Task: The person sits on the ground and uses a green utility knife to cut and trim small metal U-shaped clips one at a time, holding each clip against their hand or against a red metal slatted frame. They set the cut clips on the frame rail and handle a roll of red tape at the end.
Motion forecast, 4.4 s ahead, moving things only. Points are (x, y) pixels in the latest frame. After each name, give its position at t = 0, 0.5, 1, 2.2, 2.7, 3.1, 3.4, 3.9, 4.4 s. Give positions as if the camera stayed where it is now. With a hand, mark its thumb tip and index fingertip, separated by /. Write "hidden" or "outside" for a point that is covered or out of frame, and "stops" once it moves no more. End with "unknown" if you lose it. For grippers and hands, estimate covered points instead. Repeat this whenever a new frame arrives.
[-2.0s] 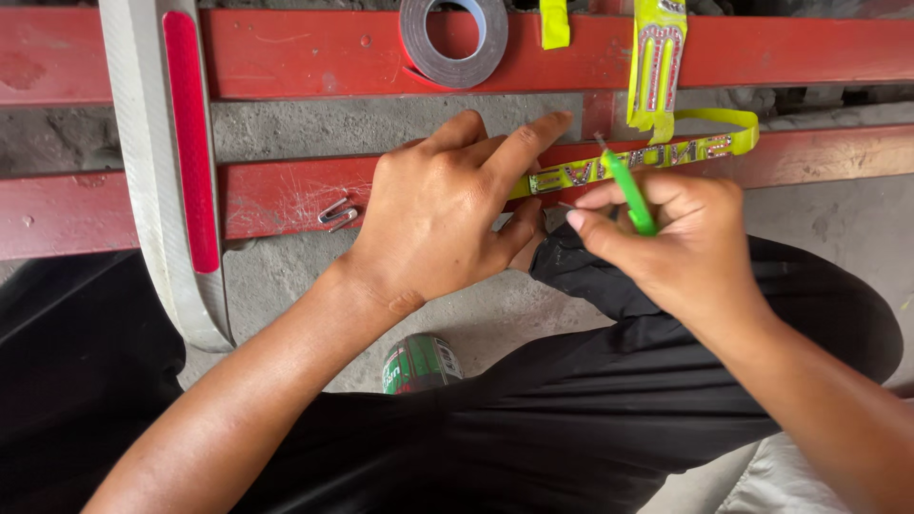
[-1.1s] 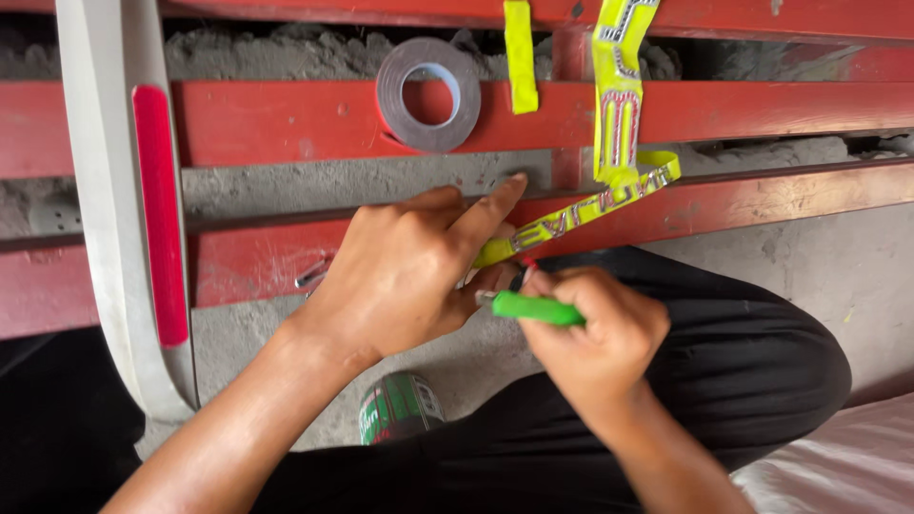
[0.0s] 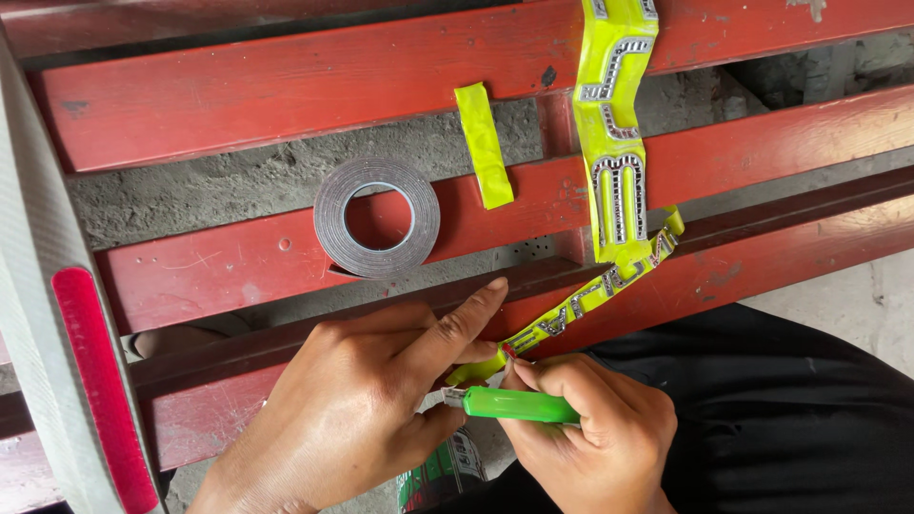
green utility knife: (526, 405) (555, 391) (616, 444) (604, 481) (562, 463) (563, 493) outside outside (506, 455)
narrow yellow strip with chrome letters: (578, 304) (554, 321) (518, 365) (510, 415) (513, 415) (520, 421) (535, 437) (500, 406) (525, 354)
small piece of red tape: (508, 350) (523, 367) (539, 386) (572, 404) (543, 394) (555, 417) (561, 450) (504, 446) (507, 378)
left hand: (452, 412)/(499, 279) (458, 404)/(482, 290) (435, 424)/(480, 333) (429, 503)/(479, 412) (422, 497)/(488, 419) (428, 513)/(482, 444) outside/(490, 483) (453, 458)/(478, 402) (485, 397)/(525, 330)
right hand: (498, 367)/(535, 388) (513, 381)/(529, 362) (552, 393)/(568, 379) (578, 419)/(593, 408) (557, 407)/(561, 404) (574, 438)/(592, 459) (565, 451)/(591, 468) (516, 437)/(533, 457) (508, 381)/(533, 402)

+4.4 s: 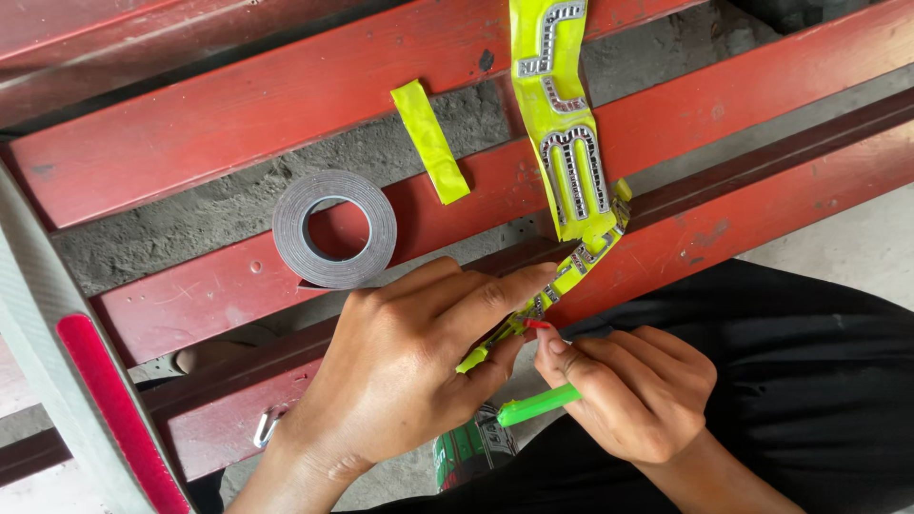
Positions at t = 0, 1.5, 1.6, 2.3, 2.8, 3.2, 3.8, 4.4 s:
green utility knife: (546, 403) (559, 338) (559, 338) (521, 346) (521, 345) (524, 346) (539, 339) (625, 285)
narrow yellow strip with chrome letters: (551, 293) (546, 255) (546, 253) (533, 255) (528, 249) (523, 254) (520, 250) (515, 257)
small piece of red tape: (538, 326) (545, 284) (545, 285) (516, 289) hidden hidden hidden (501, 286)
left hand: (515, 344)/(546, 266) (505, 318)/(538, 240) (503, 316)/(538, 241) (502, 311)/(526, 243) (494, 318)/(534, 261) (492, 316)/(538, 261) (484, 318)/(527, 260) (490, 308)/(506, 223)
right hand: (540, 329)/(568, 347) (551, 289)/(567, 291) (552, 286)/(566, 293) (523, 308)/(533, 303) (526, 313)/(532, 299) (528, 316)/(535, 297) (533, 301)/(543, 286) (558, 300)/(554, 289)

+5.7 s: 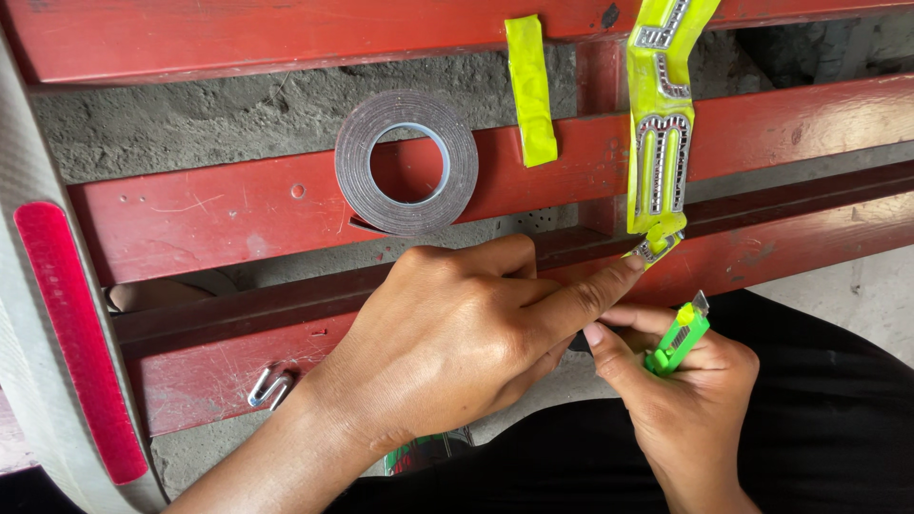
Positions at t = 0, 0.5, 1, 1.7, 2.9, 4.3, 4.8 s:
green utility knife: (677, 340) (670, 331) (657, 337) (730, 354) hidden outside outside
narrow yellow strip with chrome letters: (644, 256) (642, 259) (653, 281) (643, 369) (500, 400) stops
small S-shaped chrome clip: (270, 388) (270, 388) (270, 388) (270, 388) (270, 388) (270, 388) (294, 389)
left hand: (561, 329)/(629, 254) (557, 335)/(635, 253) (559, 361)/(658, 277) (521, 415)/(654, 351) unknown
right hand: (591, 330)/(600, 305) (589, 328)/(595, 309) (582, 331)/(585, 315) (669, 373)/(648, 344) unknown

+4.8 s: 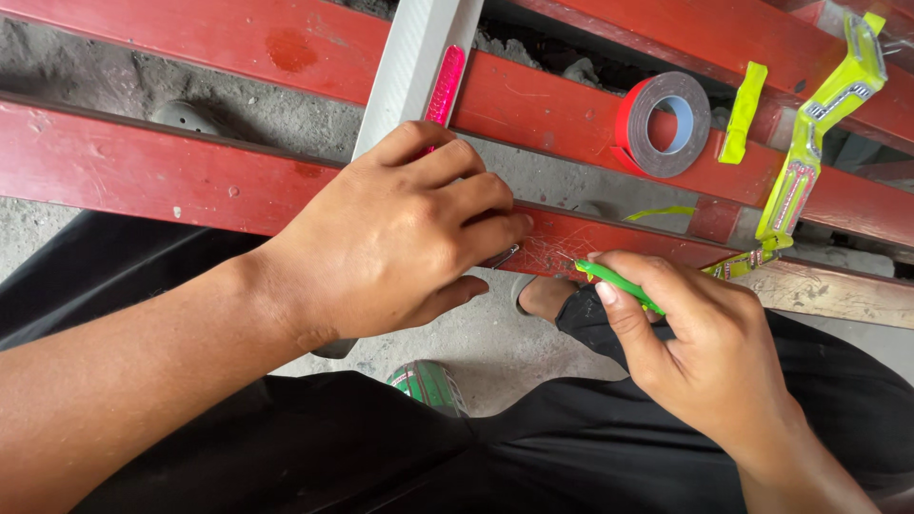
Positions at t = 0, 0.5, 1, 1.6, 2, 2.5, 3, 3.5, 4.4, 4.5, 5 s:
green utility knife: (624, 287) (598, 291) (554, 266) (537, 266) (529, 273) (529, 275) (530, 274) (531, 270) stops
small S-shaped chrome clip: (504, 254) (502, 250) (490, 246) (495, 247) (495, 246) (495, 248) (496, 248) (491, 239) (487, 247) (487, 247) (485, 240)
left hand: (468, 292)/(508, 233) (461, 272)/(499, 246) (477, 254)/(508, 229) (472, 264)/(492, 241) (459, 269)/(466, 247) (460, 278)/(471, 255) (473, 287)/(484, 254) (484, 277)/(501, 245) (464, 281)/(493, 248) (466, 280)/(491, 250) (477, 268)/(498, 241)
right hand: (605, 289)/(611, 256) (578, 294)/(587, 258) (564, 288)/(559, 247) (552, 303)/(547, 247) (544, 317)/(544, 261) (535, 316)/(542, 258) (539, 320)/(544, 256) (545, 313)/(551, 257) (542, 307)/(543, 256) (540, 309)/(542, 258) (543, 315)/(542, 261)

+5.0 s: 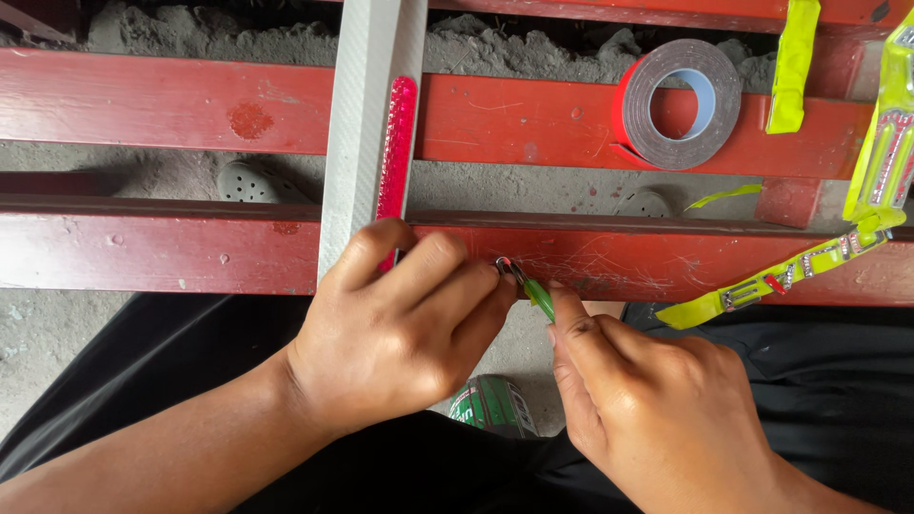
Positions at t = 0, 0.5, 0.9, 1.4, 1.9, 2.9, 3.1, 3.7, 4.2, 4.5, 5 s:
green utility knife: (543, 301) (596, 290) (551, 303) (543, 311) (544, 311) (674, 318) (761, 351) (717, 384) (691, 412) (799, 433) (700, 374)
small S-shaped chrome clip: (503, 268) (501, 282) (507, 273) (509, 278) (509, 280) (511, 295) (543, 368) (530, 368) (432, 393) (383, 405) hidden
left hand: (472, 318)/(492, 284) (446, 332)/(488, 294) (459, 321)/(495, 287) (472, 323)/(501, 292) (496, 318)/(509, 299) (489, 322)/(496, 270) (509, 379)/(556, 317) (544, 399)/(607, 381) (642, 511)/(624, 477) (490, 398)/(454, 419) (476, 384)/(518, 347)
right hand: (570, 357)/(561, 293) (605, 322)/(597, 267) (578, 342)/(570, 287) (567, 365)/(563, 306) (576, 363)/(564, 303) (706, 321)/(709, 273) (720, 360)/(707, 300) (715, 432)/(637, 360) (689, 448)/(633, 435) (774, 425)/(668, 373) (690, 398)/(617, 340)

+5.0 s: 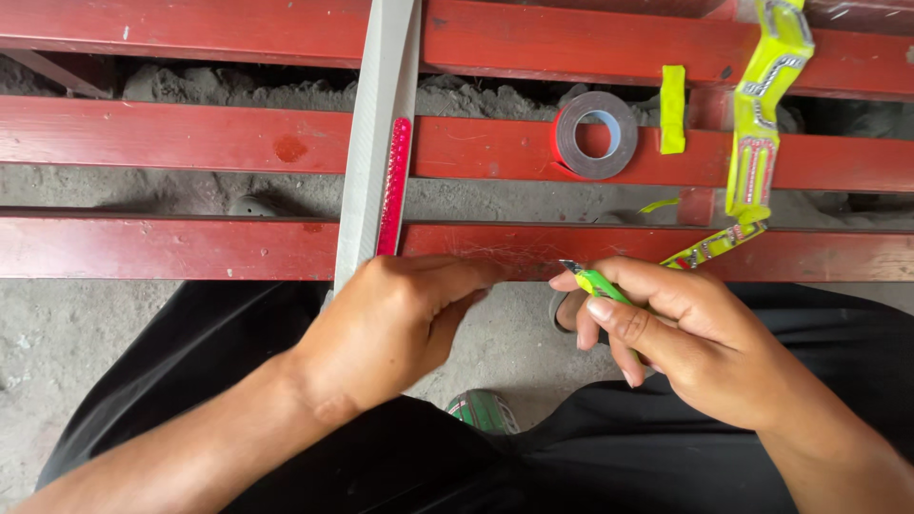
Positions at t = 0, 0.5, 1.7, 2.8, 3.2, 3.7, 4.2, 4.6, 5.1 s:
green utility knife: (611, 296) (575, 292) (523, 247) (507, 250) (507, 250) (499, 239) (495, 236) (504, 247) (512, 251)
left hand: (467, 305)/(494, 281) (457, 279)/(473, 249) (435, 245)/(465, 179) (434, 231)/(462, 148) (435, 230)/(460, 145) (435, 227)/(454, 147) (432, 230)/(448, 153) (436, 235)/(458, 161) (441, 241)/(466, 178)
right hand: (604, 309)/(561, 283) (568, 308)/(551, 275) (549, 252)/(540, 228) (528, 249)/(526, 243) (532, 254)/(526, 237) (527, 242)/(520, 225) (538, 240)/(513, 219) (551, 263)/(533, 235) (557, 261)/(536, 239)

